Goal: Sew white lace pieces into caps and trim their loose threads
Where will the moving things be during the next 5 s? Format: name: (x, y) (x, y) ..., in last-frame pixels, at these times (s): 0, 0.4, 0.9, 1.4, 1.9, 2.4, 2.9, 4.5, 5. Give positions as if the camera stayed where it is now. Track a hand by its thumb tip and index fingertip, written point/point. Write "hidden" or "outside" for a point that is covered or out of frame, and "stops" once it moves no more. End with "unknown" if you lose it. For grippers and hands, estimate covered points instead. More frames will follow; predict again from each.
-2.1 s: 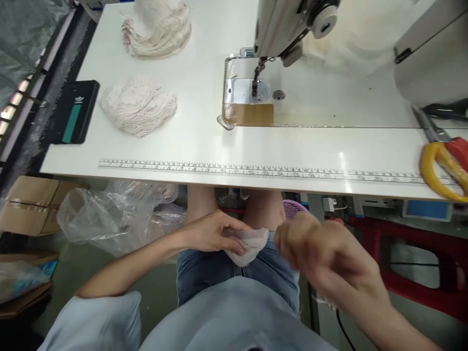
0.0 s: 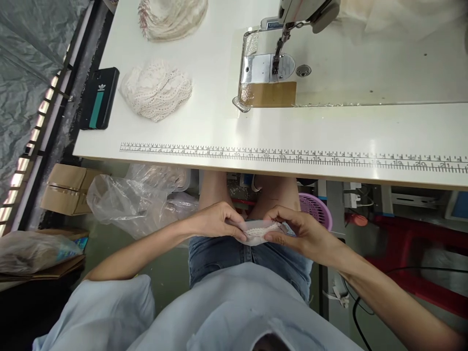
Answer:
white lace cap piece: (257, 232) (258, 232) (257, 223) (257, 225) (256, 224) (255, 225) (256, 228) (279, 220) (263, 228)
scissors with red and yellow handles: outside outside outside outside outside outside outside hidden (351, 241)
left hand: (249, 242)/(251, 239) (258, 238)/(255, 235) (255, 228)/(251, 226) (255, 229)/(254, 228) (256, 228)/(253, 228) (253, 229)/(250, 227) (261, 228)/(258, 226) (289, 214)/(276, 213) (268, 226)/(269, 223)
right hand: (266, 234)/(263, 228) (263, 236)/(260, 228) (261, 222)/(266, 223) (262, 220)/(261, 224) (261, 215)/(261, 225) (260, 223)/(260, 227) (262, 226)/(262, 227) unknown

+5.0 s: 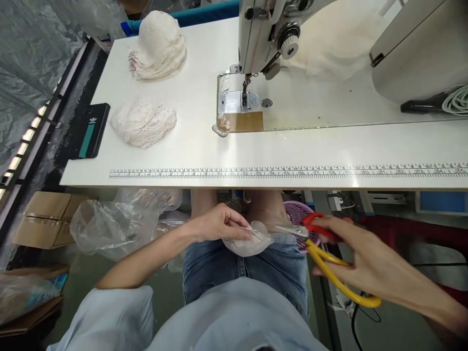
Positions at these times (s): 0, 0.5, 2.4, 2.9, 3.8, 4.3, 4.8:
white lace cap piece: (249, 241) (240, 239) (242, 238) (239, 241) (235, 236) (238, 234) (239, 234)
scissors with red and yellow handles: (316, 245) (289, 247) hidden hidden (359, 142) stops
left hand: (253, 238)/(255, 235) (245, 235)/(246, 233) (248, 234)/(250, 232) (248, 237)/(251, 231) (235, 219)/(235, 235) (237, 236)/(242, 230) (237, 236)/(241, 232)
right hand: (317, 263)/(309, 229) (292, 268)/(278, 234) unknown

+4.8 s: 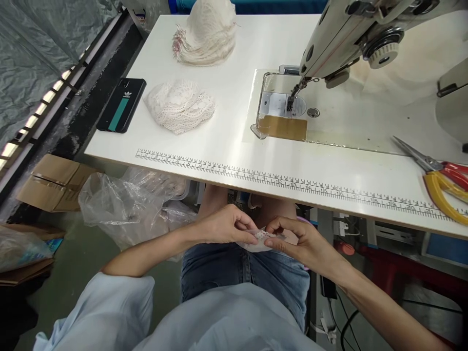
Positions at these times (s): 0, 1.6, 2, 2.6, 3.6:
white lace cap piece: (260, 242) (270, 249) (268, 250) (262, 249) (264, 245)
scissors with red and yellow handles: (437, 175) hidden (353, 267) (314, 271) (313, 265)
left hand: (260, 243)/(261, 240) (276, 254)/(276, 247) (274, 255)/(275, 247) (271, 253)/(272, 248) (272, 248)/(272, 242)

